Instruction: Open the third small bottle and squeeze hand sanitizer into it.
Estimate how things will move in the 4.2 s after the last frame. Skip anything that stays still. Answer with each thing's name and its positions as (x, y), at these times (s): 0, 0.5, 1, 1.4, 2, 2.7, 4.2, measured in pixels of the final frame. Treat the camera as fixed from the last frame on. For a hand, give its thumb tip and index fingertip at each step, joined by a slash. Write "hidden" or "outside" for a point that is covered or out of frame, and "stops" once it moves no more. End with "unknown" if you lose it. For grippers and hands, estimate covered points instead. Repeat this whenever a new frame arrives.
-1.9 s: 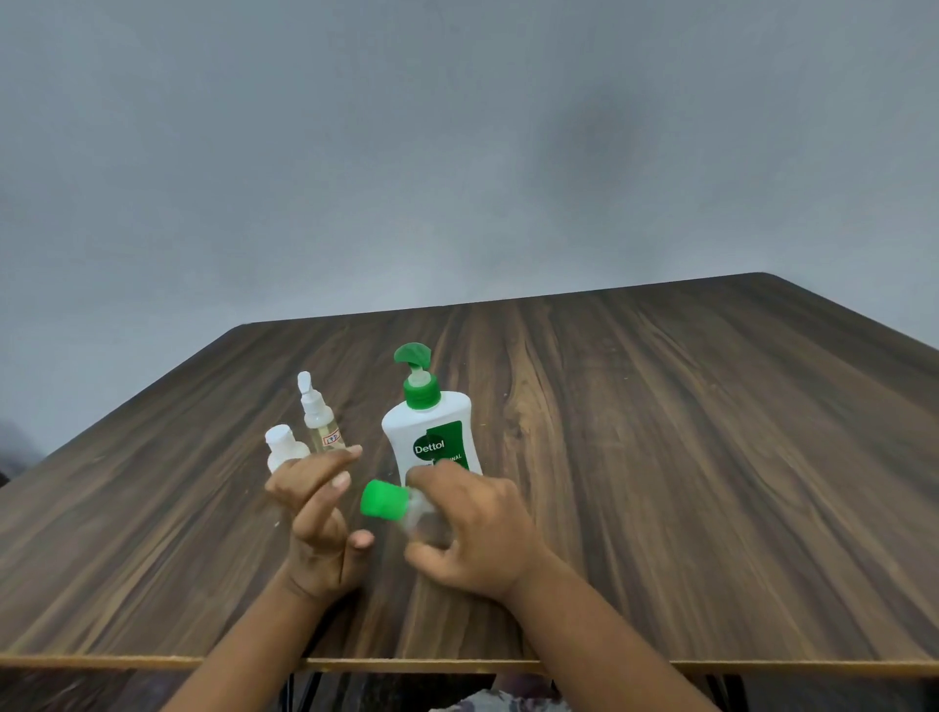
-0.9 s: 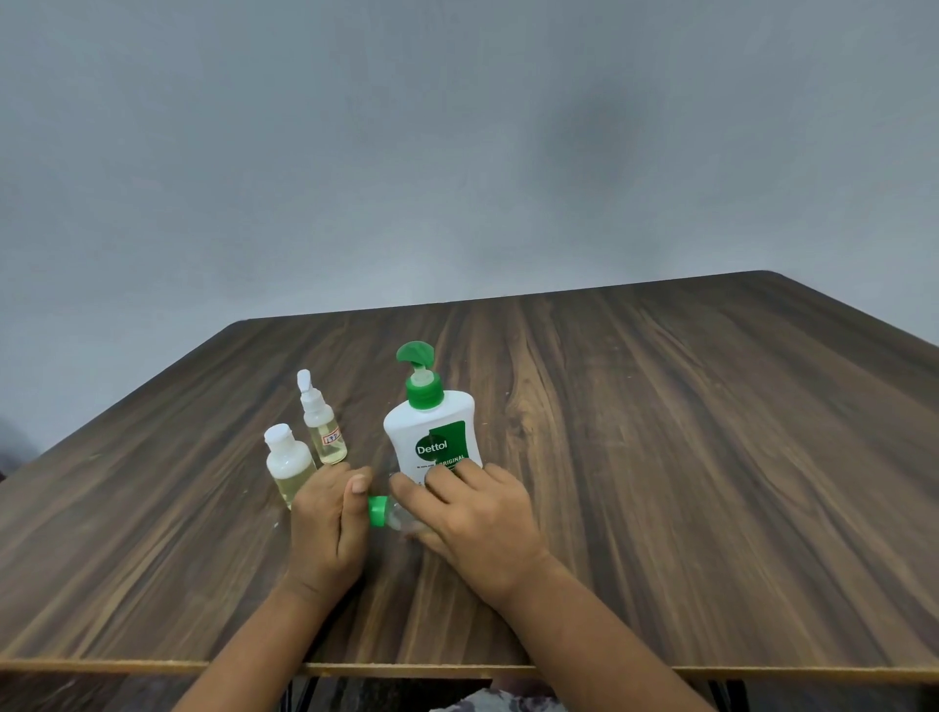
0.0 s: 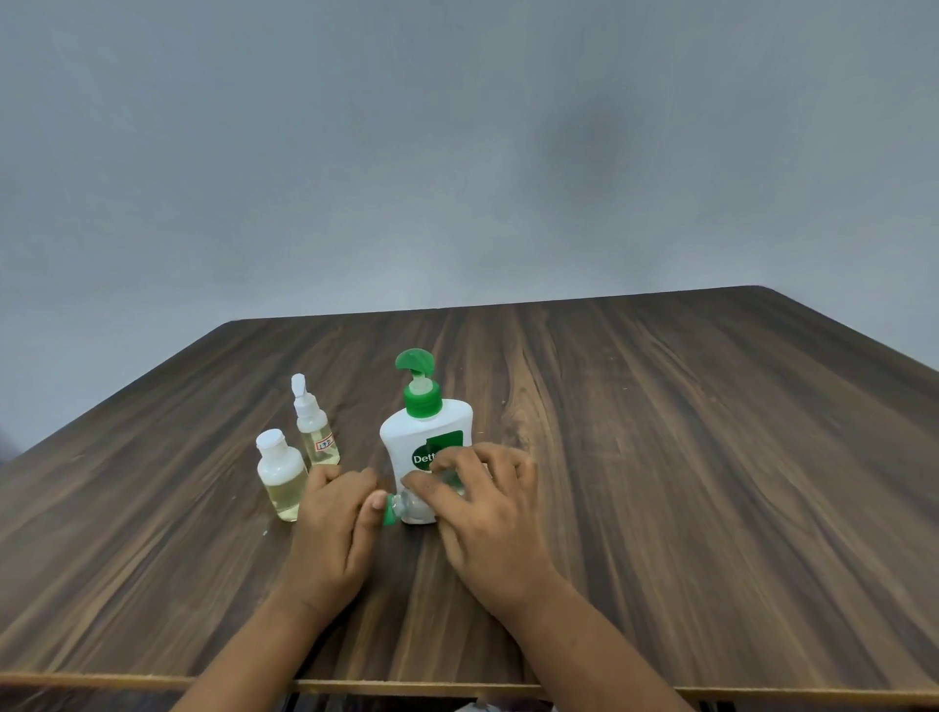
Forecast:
small clear plastic bottle: (437, 499) (478, 459) (494, 442) (475, 436) (470, 429) (468, 436) (470, 437)
left hand: (378, 478)/(380, 509) (390, 500)/(375, 501) (354, 446)/(354, 430) (440, 301)/(419, 311) (447, 335)/(433, 345) (449, 342)/(430, 356) (455, 346)/(428, 357)
right hand: (440, 495)/(414, 469) (451, 459)/(474, 424) (477, 469)/(500, 441) (468, 455)/(492, 423) (468, 450)/(487, 408) (456, 460)/(487, 433) (460, 458)/(484, 439)

